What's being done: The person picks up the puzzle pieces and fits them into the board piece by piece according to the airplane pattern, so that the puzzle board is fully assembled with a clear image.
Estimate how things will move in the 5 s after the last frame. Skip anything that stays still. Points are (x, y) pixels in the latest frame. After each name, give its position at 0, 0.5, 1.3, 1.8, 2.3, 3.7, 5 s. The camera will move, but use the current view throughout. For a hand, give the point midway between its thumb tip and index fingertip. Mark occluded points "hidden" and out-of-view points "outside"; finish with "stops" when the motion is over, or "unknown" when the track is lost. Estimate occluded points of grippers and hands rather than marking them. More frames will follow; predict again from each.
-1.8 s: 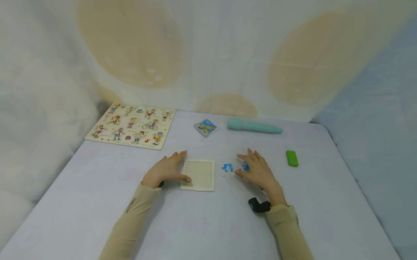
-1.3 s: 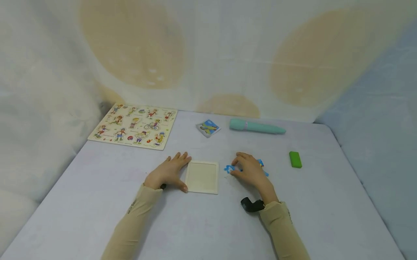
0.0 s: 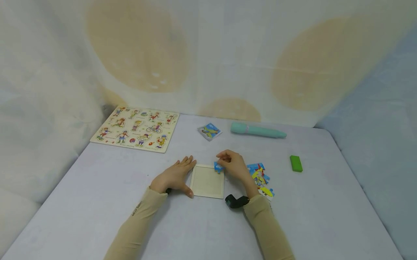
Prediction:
blue sky corner puzzle piece: (218, 167) (205, 171) (200, 172) stops
blue sky edge puzzle piece: (253, 168) (253, 168) (253, 168) (253, 168) (253, 168) (256, 168) (260, 160)
right hand: (218, 160) (206, 163) (200, 166) (196, 170) (201, 165) (253, 167) (260, 159)

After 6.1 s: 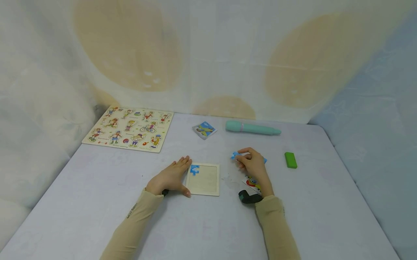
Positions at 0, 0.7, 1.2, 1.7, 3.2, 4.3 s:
blue sky edge puzzle piece: (236, 156) (218, 160) (205, 167) stops
right hand: (237, 154) (222, 157) (211, 164) (209, 167) (207, 168) (254, 152)

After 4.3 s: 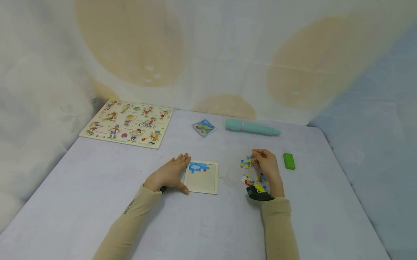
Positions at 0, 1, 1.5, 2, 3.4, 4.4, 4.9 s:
airplane red tail puzzle piece: (259, 159) (262, 159) (258, 158) (249, 157) (215, 167) (211, 169) (211, 169)
right hand: (253, 151) (261, 159) (255, 156) (247, 156) (217, 164) (213, 165) (213, 165)

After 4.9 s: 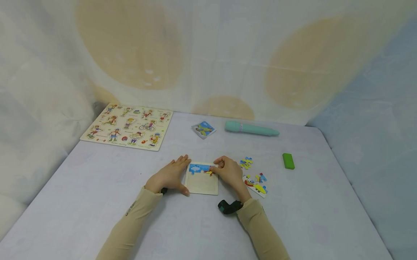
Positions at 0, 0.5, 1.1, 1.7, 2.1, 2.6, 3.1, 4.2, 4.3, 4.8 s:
yellow airplane body puzzle piece: (248, 161) (248, 161) (249, 160) (249, 158) (247, 158) (241, 159) (231, 162) (205, 177) (204, 178) (200, 177)
right hand: (213, 166) (217, 164) (248, 159) (248, 158) (247, 157) (245, 157) (234, 160) (208, 172) (207, 173) (205, 173)

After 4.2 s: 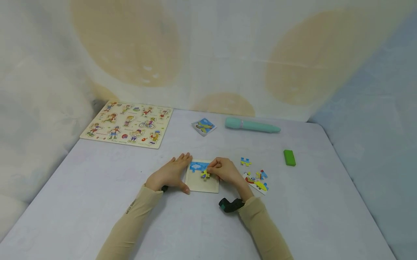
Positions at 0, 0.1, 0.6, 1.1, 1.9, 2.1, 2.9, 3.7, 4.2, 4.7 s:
right hand: (209, 170) (208, 170) (206, 171) (203, 171) (203, 171) (203, 171) (239, 154) (245, 160) (244, 161) (241, 159)

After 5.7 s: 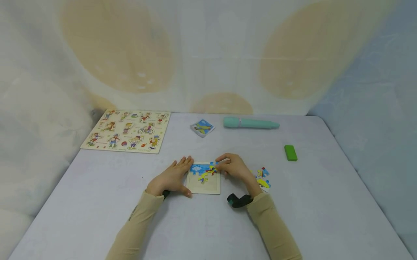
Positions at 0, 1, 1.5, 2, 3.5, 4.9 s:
blue and yellow puzzle piece: (214, 166) (202, 177) (200, 177) (200, 177) (194, 177) (195, 178)
right hand: (217, 164) (203, 172) (202, 172) (202, 172) (197, 174) (257, 163)

